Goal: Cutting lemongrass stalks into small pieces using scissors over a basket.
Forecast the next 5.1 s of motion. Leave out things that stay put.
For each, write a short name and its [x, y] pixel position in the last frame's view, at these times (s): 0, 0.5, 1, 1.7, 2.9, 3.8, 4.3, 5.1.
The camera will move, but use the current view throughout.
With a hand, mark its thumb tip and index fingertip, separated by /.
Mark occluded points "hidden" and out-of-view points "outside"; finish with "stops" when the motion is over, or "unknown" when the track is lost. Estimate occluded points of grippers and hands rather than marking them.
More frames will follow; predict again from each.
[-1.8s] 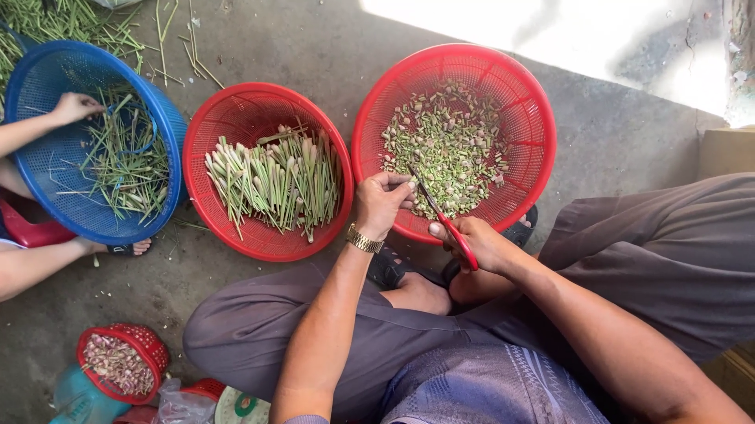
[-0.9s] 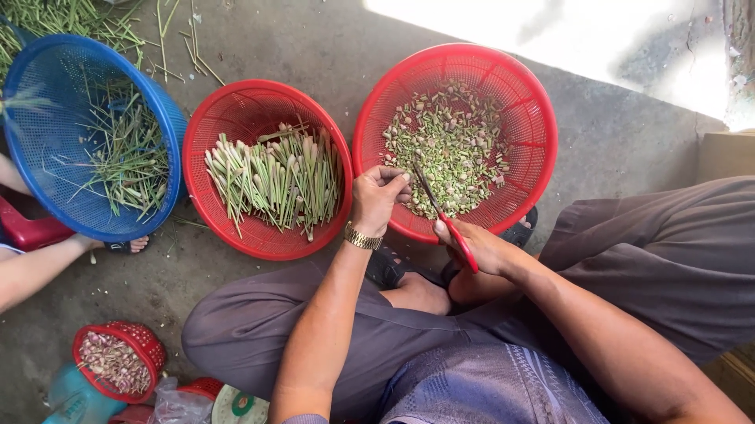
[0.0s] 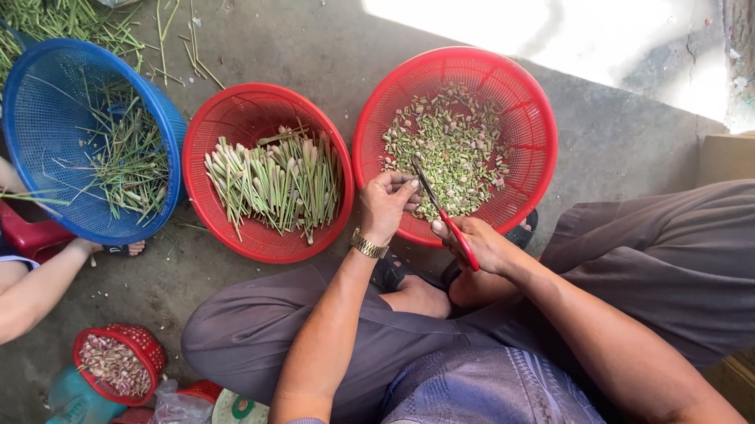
bunch of lemongrass stalks: hidden hidden hidden hidden hidden hidden [307, 178] [269, 166]
left hand: [415, 183]/[412, 179] [419, 181]/[419, 178] [414, 180]/[413, 174] [411, 181]/[406, 174] [335, 186]/[310, 184] [332, 179]/[316, 178] [322, 175]/[307, 171] [294, 177]/[279, 171]

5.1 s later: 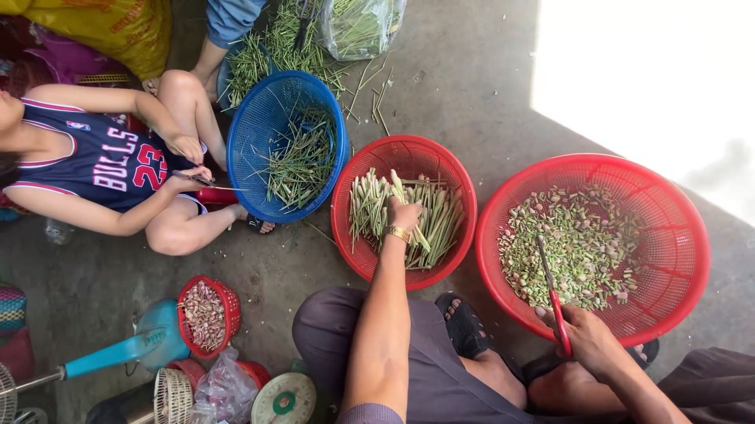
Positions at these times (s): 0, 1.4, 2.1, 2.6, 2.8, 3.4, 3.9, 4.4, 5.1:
red-handled scissors: [554, 297] [574, 288] [563, 316] [562, 317] [562, 322] [555, 322] [553, 328] stops
bunch of lemongrass stalks: [399, 193] [511, 281] [493, 296] [492, 289] [488, 294] [489, 285] [485, 297] stops
left hand: [416, 208]/[404, 200] [523, 249]/[533, 244] [518, 277]/[529, 274] [517, 265]/[526, 260] [518, 276]/[525, 272] [516, 263]/[521, 257] [516, 280]/[518, 275] [519, 264]/[521, 259] [517, 273]/[519, 271]
right hand: [541, 312]/[552, 336] [559, 303]/[556, 322] [545, 335]/[567, 359] [547, 327]/[554, 337] [544, 333]/[562, 352] [543, 330]/[545, 341] [537, 336]/[565, 365] [539, 331]/[548, 348] [541, 340]/[557, 358]

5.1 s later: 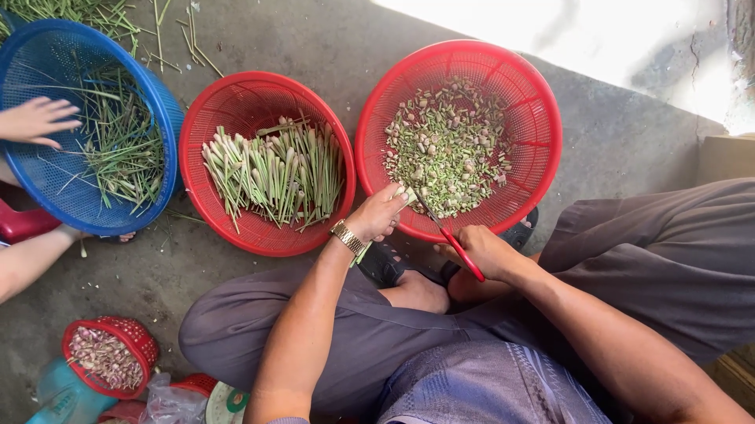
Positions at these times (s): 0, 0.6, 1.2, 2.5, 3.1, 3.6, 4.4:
bunch of lemongrass stalks: [382, 224] [392, 218] [384, 207] [397, 216] [396, 214] [396, 213] [386, 213]
left hand: [405, 195]/[407, 191] [419, 222]/[418, 199] [395, 203]/[393, 195] [410, 217]/[405, 212] [408, 212]/[404, 211] [410, 211]/[405, 207] [415, 209]/[408, 207]
right hand: [440, 249]/[459, 259] [429, 250]/[451, 252] [432, 244]/[454, 263] [442, 260]/[454, 268] [445, 253]/[458, 263] [436, 256]/[458, 264] [429, 256]/[453, 243]

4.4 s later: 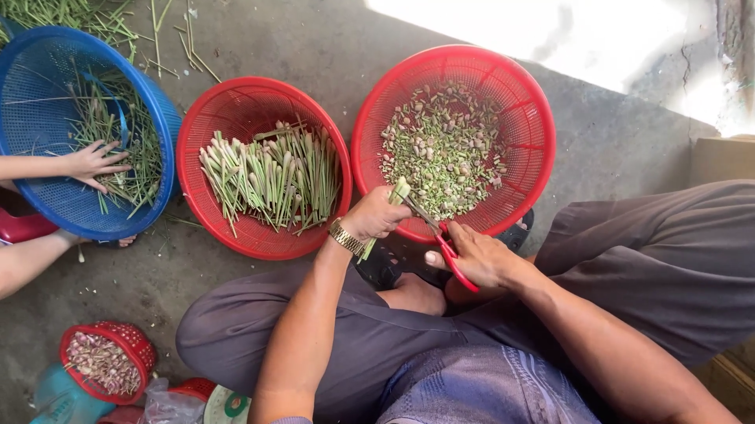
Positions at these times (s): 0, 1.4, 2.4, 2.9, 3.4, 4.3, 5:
red-handled scissors: [441, 240] [448, 205] [470, 195] [483, 181] [482, 179] [470, 207] [449, 227]
bunch of lemongrass stalks: [383, 217] [407, 256] [430, 246] [427, 240] [436, 230] [410, 192] [398, 202]
left hand: [412, 213]/[405, 211] [447, 278]/[441, 208] [456, 266]/[448, 211] [453, 246]/[460, 206] [460, 240]/[459, 211] [419, 187]/[417, 193] [412, 193]/[416, 194]
right hand: [426, 259]/[450, 246] [429, 244]/[435, 230] [459, 232]/[459, 227] [475, 218]/[473, 209] [470, 216]/[468, 209] [469, 204]/[460, 215] [442, 250]/[453, 242]

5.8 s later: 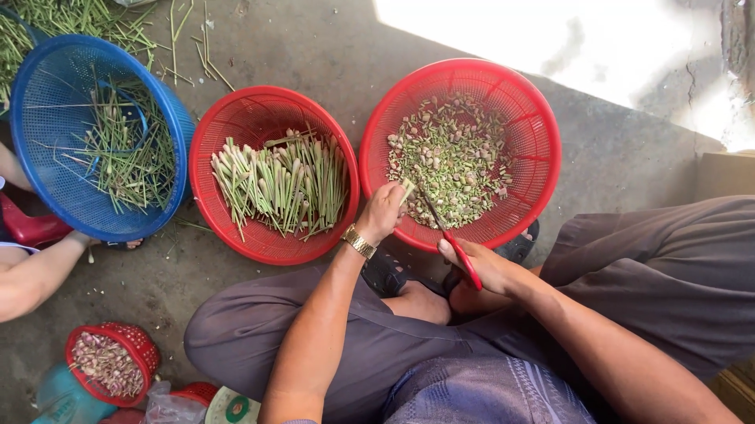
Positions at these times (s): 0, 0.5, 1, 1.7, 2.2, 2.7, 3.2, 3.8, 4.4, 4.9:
red-handled scissors: [448, 236] [454, 247] [448, 236] [447, 251] [468, 203] [470, 203] [483, 196] [498, 187] [456, 224] [452, 238]
bunch of lemongrass stalks: [393, 204] [410, 224] [403, 215] [406, 227] [411, 232] [429, 253] [429, 248] [441, 230] [400, 184] [409, 215]
left hand: [404, 185]/[406, 201] [429, 215]/[428, 228] [416, 197]/[421, 214] [417, 213]/[416, 234] [425, 182]/[435, 185] [443, 202]/[451, 209] [430, 247]/[451, 207] [453, 236]/[455, 218] [401, 183]/[411, 175] [416, 209]/[420, 217]
right hand: [439, 247]/[450, 267] [434, 265]/[460, 273] [439, 258]/[458, 272] [438, 265]/[456, 277] [440, 233]/[451, 236] [434, 244]/[448, 239] [446, 231]/[456, 228] [457, 217]/[466, 217] [448, 241]/[453, 248] [444, 252]/[460, 268]

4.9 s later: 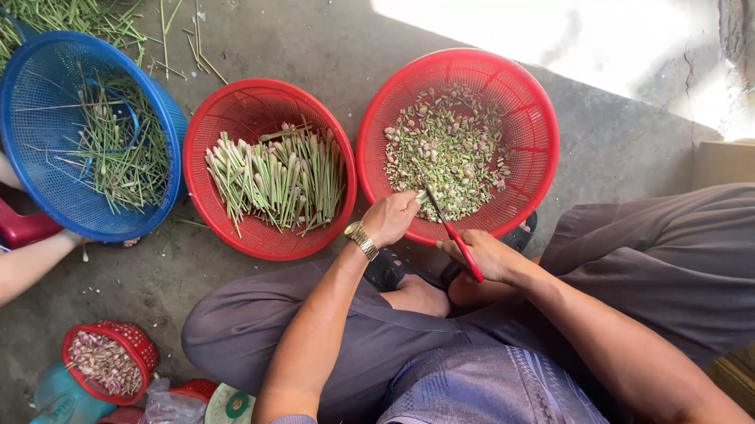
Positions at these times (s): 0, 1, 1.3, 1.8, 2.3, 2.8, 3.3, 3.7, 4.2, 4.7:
red-handled scissors: [451, 230] [448, 237] [447, 228] [446, 241] [468, 193] [476, 189] [449, 213] [448, 218] [449, 218] [446, 229]
bunch of lemongrass stalks: [407, 207] [406, 210] [394, 191] [407, 212] [428, 218] [433, 226] [400, 176] [409, 196] [405, 188] [408, 202]
left hand: [414, 201]/[418, 210] [416, 206]/[415, 223] [400, 184]/[409, 199] [421, 205]/[415, 228] [434, 212]/[444, 195] [438, 221]/[452, 208] [400, 175]/[410, 184] [415, 194]/[412, 208] [409, 185]/[411, 201] [419, 201]/[412, 218]
right hand: [443, 244]/[460, 259] [443, 260]/[461, 274] [435, 234]/[447, 256] [431, 253]/[451, 266] [440, 230]/[446, 219] [441, 230]/[447, 218] [444, 228]/[448, 240] [437, 235]/[454, 241] [436, 232]/[453, 242] [435, 245]/[459, 262]

